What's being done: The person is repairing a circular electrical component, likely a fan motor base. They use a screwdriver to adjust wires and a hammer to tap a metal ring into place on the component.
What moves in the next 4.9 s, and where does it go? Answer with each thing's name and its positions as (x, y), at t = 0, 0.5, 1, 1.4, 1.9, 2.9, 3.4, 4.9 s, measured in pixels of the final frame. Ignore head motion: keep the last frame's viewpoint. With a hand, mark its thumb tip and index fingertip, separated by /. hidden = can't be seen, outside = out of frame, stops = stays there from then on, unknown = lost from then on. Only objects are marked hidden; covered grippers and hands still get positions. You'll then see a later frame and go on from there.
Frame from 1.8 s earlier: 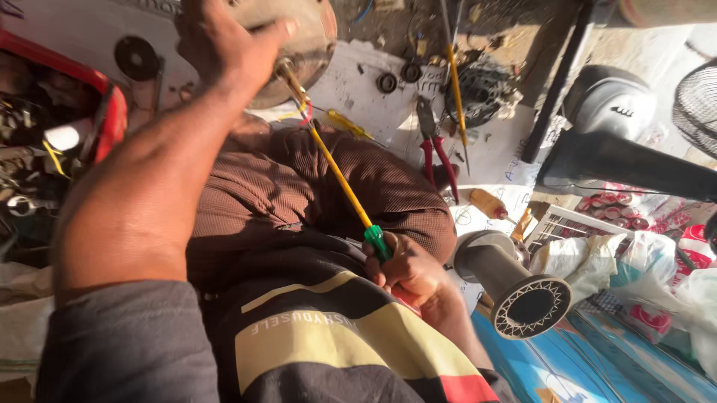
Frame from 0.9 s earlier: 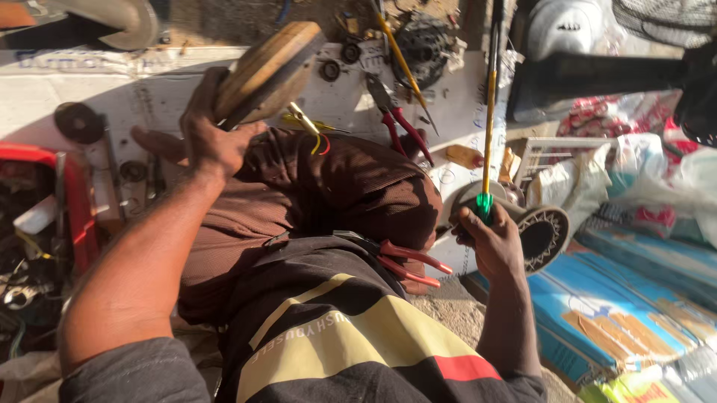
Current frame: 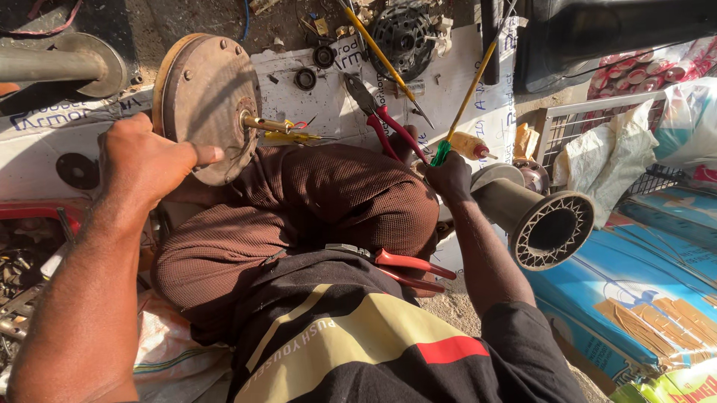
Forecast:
round metal fan motor housing: (208, 110) (208, 97) (225, 95) (201, 101) (192, 110) (199, 116) (202, 122) (197, 116)
long yellow screwdriver with green handle: (469, 93) (450, 81) stops
left hand: (217, 156)/(163, 147) (226, 129)/(169, 114) (250, 132)/(189, 96) (223, 156)/(193, 126) (196, 136)/(141, 120) (197, 136)/(150, 125) (206, 146)/(148, 133) (204, 138)/(135, 135)
right hand: (419, 168)/(439, 169) (432, 112)/(430, 93) (410, 113)/(408, 111) (432, 87)/(429, 78) (277, 112)/(273, 98) (269, 114)/(266, 105) (269, 111)/(277, 110) (270, 105)/(277, 108)

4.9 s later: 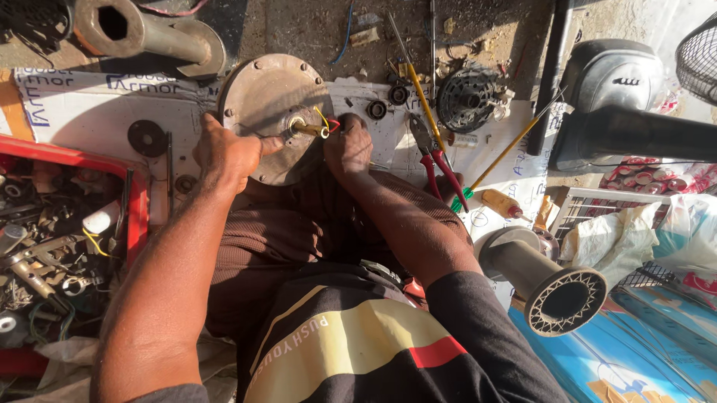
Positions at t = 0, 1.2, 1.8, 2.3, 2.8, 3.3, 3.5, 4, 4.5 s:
round metal fan motor housing: (277, 118) (281, 108) (271, 119) (279, 118) (307, 88) stops
long yellow screwdriver with green handle: (506, 152) (506, 152) (508, 151) (558, 184) (461, 214) (396, 217) (395, 215) (394, 212) (405, 212)
left hand: (281, 140)/(214, 121) (279, 132)/(213, 109) (266, 142)/(216, 126) (272, 141)/(220, 131) (286, 96)/(238, 41) (288, 98)/(246, 39) (289, 97)/(245, 44) (294, 99)/(249, 48) (292, 99)/(253, 43)
right hand: (334, 119)/(339, 122) (466, 152)/(468, 146) (457, 212)/(464, 209) (530, 239)/(533, 236) (505, 289)/(507, 265) (439, 276)/(441, 255) (437, 275)/(441, 254) (434, 272)/(437, 252) (452, 253)/(456, 237)

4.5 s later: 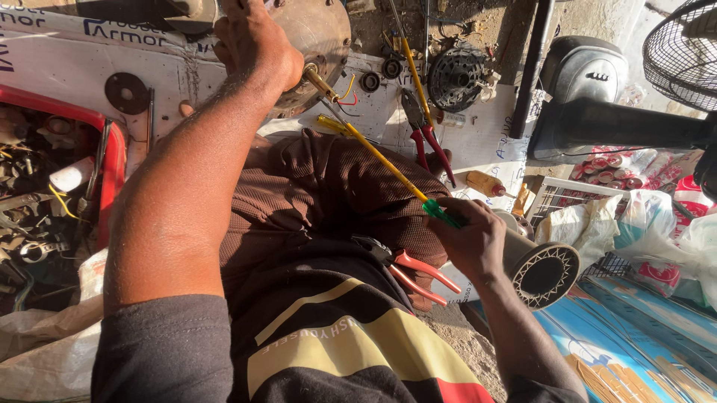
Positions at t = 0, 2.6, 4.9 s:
long yellow screwdriver with green handle: (392, 168) (369, 169) (361, 186)
left hand: (283, 57)/outside (297, 43)/outside unknown
right hand: (436, 208)/(438, 196) (422, 254)/(399, 222) (397, 266)/(384, 233)

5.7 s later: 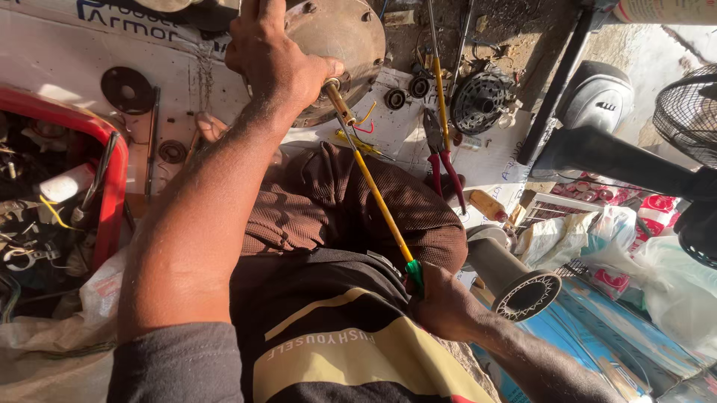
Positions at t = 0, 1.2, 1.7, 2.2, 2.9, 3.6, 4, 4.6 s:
round metal fan motor housing: (330, 56) hidden hidden (304, 67) (362, 44) (358, 24) (370, 19) (344, 43)
long yellow screwdriver with green handle: (382, 204) (384, 184) (390, 185) (410, 213) (519, 221) (540, 200) (492, 194) (498, 168)
right hand: (407, 296)/(414, 288) (402, 298)/(408, 289) (407, 297)/(411, 288) (409, 318)/(406, 295) (467, 275)/(466, 243) (503, 241)/(497, 236) (456, 231)/(460, 222) (463, 226)/(459, 222)

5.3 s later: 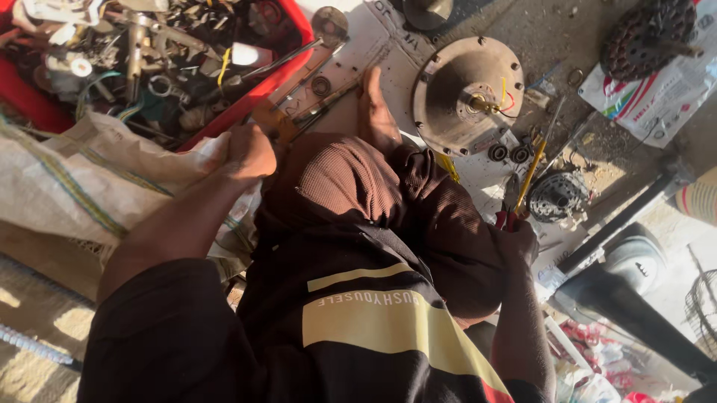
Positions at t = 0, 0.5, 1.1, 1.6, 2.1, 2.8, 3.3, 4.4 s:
round metal fan motor housing: (468, 96) (468, 96) (468, 96) (468, 96) (473, 106) (540, 76) stops
dark red-handled combination pliers: (510, 213) (558, 200) (517, 194) (518, 186) stops
hammer with black handle: (622, 218) (622, 218) (622, 218) (622, 218) (622, 218) (661, 204) (657, 225) (505, 302)
shiny metal tube: hidden hidden hidden hidden (317, 114) (317, 114) (317, 114) (392, 74)
small metal ring: hidden (304, 82) (365, 111) (374, 120) (414, 104) (465, 84) hidden hidden
left hand: (280, 140)/(275, 136) (297, 91)/(293, 81) (375, 123)/(368, 109) (384, 131)/(381, 113) (447, 87)/(444, 81) (468, 91)/(463, 76) (240, 71)/(235, 63) (369, 92)/(369, 91)
right hand: (488, 227)/(513, 226) (543, 217)/(543, 211) (494, 218)/(518, 203) (501, 212)/(521, 205) (479, 154)/(471, 151) (604, 238)/(612, 238) (599, 248)/(603, 249) (475, 306)/(481, 296)

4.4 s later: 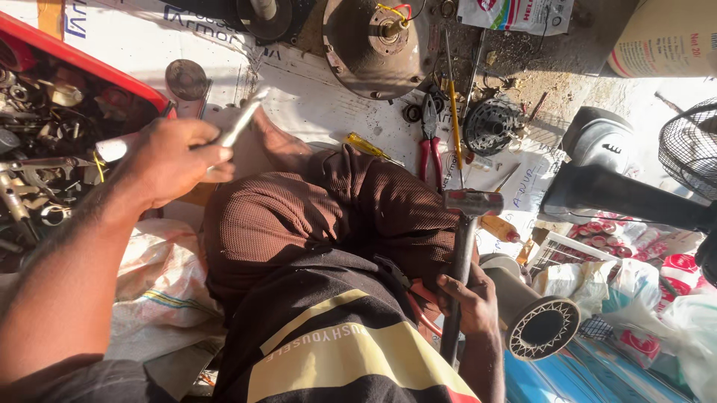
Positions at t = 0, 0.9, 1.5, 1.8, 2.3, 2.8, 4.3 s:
hammer with black handle: (462, 263) (468, 293) (443, 266) (441, 266) (499, 244) (511, 141) (480, 101)
shiny metal tube: (237, 125) (335, 34) outside (370, 8) (382, 31) (394, 33) (395, 28)
left hand: (225, 153)/(228, 151) (328, 23)/(337, 20) (381, 10)/outside (385, 24)/(379, 19) (387, 38)/(386, 33) (385, 54)/(393, 31) (389, 47)/(400, 19)
right hand: (443, 279)/(448, 264) (409, 300)/(412, 273) (411, 285)/(412, 276) (413, 285)/(415, 280) (463, 280)/(463, 254) (472, 172)/(508, 117) (467, 128)/(515, 75)

